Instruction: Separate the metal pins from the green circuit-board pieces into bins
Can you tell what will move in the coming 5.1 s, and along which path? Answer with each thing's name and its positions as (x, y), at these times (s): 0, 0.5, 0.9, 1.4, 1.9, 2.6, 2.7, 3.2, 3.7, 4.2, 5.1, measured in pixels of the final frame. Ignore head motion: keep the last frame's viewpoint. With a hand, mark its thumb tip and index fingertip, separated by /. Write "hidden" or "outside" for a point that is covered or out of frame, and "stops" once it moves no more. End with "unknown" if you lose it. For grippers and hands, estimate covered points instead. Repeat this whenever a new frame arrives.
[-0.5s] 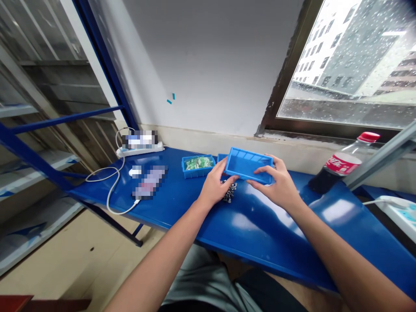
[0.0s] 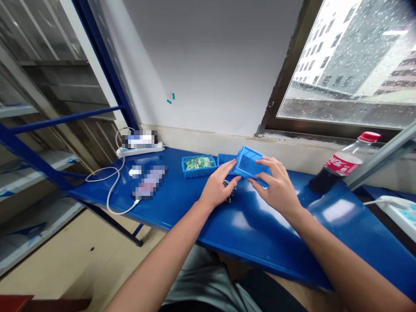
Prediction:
blue plastic bin: (250, 164) (268, 174) (264, 178) (271, 185) stops
blue plastic bin: (226, 160) (226, 160) (226, 160) (226, 160) (233, 162) (254, 171) (254, 173) (246, 178) (241, 175) (242, 176) (244, 169)
bunch of silver metal pins: (233, 165) (233, 165) (233, 165) (233, 165) (235, 162) (246, 175) (247, 180) (239, 185) (234, 187) stops
left hand: (240, 178)/(240, 163) (247, 196)/(241, 181) (244, 197)/(242, 189) (239, 192)/(238, 191) (237, 192)/(239, 191) (240, 193)/(236, 190) (242, 196)/(237, 187) (248, 206)/(240, 173) (248, 206)/(241, 177) stops
right hand: (252, 180)/(251, 180) (270, 180)/(273, 182) (262, 184)/(265, 185) (243, 174)/(247, 158) (237, 170)/(240, 151) (267, 177)/(255, 150) (267, 180)/(253, 153) (252, 185)/(239, 149) (241, 181)/(235, 141) (240, 181)/(233, 143) (245, 181)/(234, 141)

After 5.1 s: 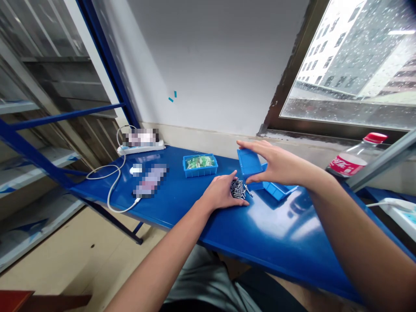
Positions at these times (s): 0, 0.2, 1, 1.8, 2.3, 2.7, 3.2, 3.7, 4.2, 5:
blue plastic bin: (252, 168) (254, 160) (236, 162) (236, 164) (240, 162) stops
blue plastic bin: (200, 166) (200, 166) (200, 166) (205, 164) (200, 165) (217, 171) (221, 178) (228, 180) (227, 182) (209, 174)
bunch of bagged green circuit boards: (200, 162) (200, 162) (200, 162) (209, 161) (199, 163) (216, 170) (226, 173) (233, 169) (232, 171) (248, 164)
left hand: (249, 207)/(242, 176) (249, 207)/(242, 173) (249, 206)/(242, 175) (214, 169)/(209, 154) (201, 173)/(189, 154) (221, 182)/(201, 153) (234, 191)/(223, 161) (237, 191)/(234, 168) (234, 195)/(229, 166) (211, 184)/(198, 158)
right hand: (248, 181)/(237, 140) (249, 174)/(237, 149) (246, 165)/(249, 163) (246, 172)/(251, 171) (243, 162)/(244, 159) (217, 178)/(218, 155) (219, 187)/(225, 164) (233, 177)/(232, 161) (234, 177)/(230, 165) (244, 166)/(244, 155)

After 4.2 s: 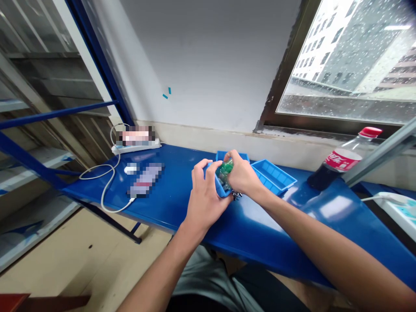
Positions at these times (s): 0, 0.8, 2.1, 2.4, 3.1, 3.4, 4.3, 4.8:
blue plastic bin: (220, 180) (202, 172) (208, 173) (213, 178) (216, 174) (207, 166) (198, 163) (194, 163)
bunch of bagged green circuit boards: (226, 169) (242, 161) (239, 192) stops
small bagged green circuit board: hidden (206, 173) (210, 176) (222, 175) (229, 172) (231, 171) (213, 192) (204, 203)
left hand: (229, 193)/(223, 164) (206, 182)/(191, 156) (212, 187)/(201, 155) (218, 191)/(213, 160) (220, 188)/(214, 161) (214, 180)/(195, 150) (198, 171)/(187, 154) (218, 167)/(220, 160)
right hand: (229, 174)/(225, 163) (239, 164)/(239, 153) (230, 171)/(223, 167) (220, 183)/(212, 172) (217, 181)/(219, 184) (226, 176)/(221, 175) (221, 188)/(215, 177) (255, 171)/(250, 161)

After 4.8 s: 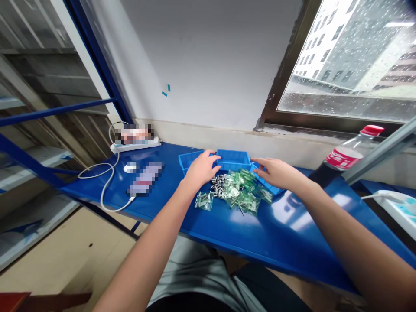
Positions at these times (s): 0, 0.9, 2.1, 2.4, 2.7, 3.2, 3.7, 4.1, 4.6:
small bagged green circuit board: (205, 201) (205, 201) (206, 200) (207, 197) (223, 181) (240, 162) (234, 164) stops
left hand: (219, 166)/(221, 159) (218, 164)/(222, 163) (221, 162)/(226, 161) (220, 161)/(225, 161) (218, 156)/(227, 158) (241, 165)/(240, 158) (238, 169)/(237, 160) (239, 172)/(235, 163) (236, 169)/(238, 166)
right hand: (255, 170)/(251, 159) (255, 172)/(247, 164) (212, 207)/(203, 207) (212, 204)/(208, 208) (228, 183)/(225, 182) (244, 167)/(246, 160) (238, 174)/(238, 164) (240, 170)/(242, 165) (242, 168)/(243, 163)

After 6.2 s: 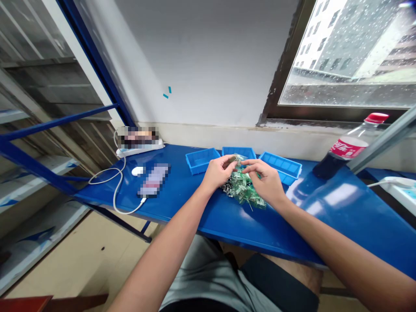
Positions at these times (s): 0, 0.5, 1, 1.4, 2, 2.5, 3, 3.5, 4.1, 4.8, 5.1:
small bagged green circuit board: (238, 161) (218, 161) (201, 161) stops
left hand: (238, 163)/(240, 157) (210, 159)/(215, 160) (229, 163)/(238, 162) (225, 159)/(233, 158) (227, 162)/(234, 162) (226, 163)/(233, 163) (224, 163)/(232, 162) (225, 163)/(232, 161) (237, 168)/(242, 168) (243, 170)/(245, 172) (238, 168)/(242, 166)
right hand: (252, 171)/(244, 175) (238, 182)/(231, 179) (236, 186)/(229, 188) (227, 194)/(221, 194) (228, 195)/(224, 198) (227, 189)/(226, 193) (226, 190)/(223, 193) (225, 189)/(222, 192) (241, 171)/(242, 167) stops

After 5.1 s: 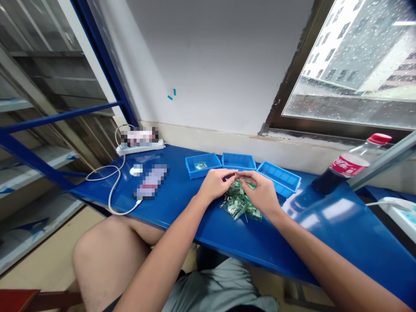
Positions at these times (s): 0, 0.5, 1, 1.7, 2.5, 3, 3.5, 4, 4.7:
single metal pin: (237, 175) (239, 176) (250, 165) (247, 163) stops
left hand: (237, 177)/(241, 175) (235, 180)/(240, 167) (234, 181)/(236, 179) (234, 177)/(235, 178) (241, 177)/(237, 172) (243, 187)/(246, 172) (240, 177)/(240, 168) (244, 187)/(246, 171) (240, 178)/(240, 167)
right hand: (241, 180)/(238, 175) (240, 180)/(241, 175) (253, 168)/(252, 167) (251, 179)/(249, 178) (243, 182)/(245, 172) (247, 176)/(248, 166) (243, 180)/(245, 176) (248, 175)/(248, 168) (243, 181)/(245, 177)

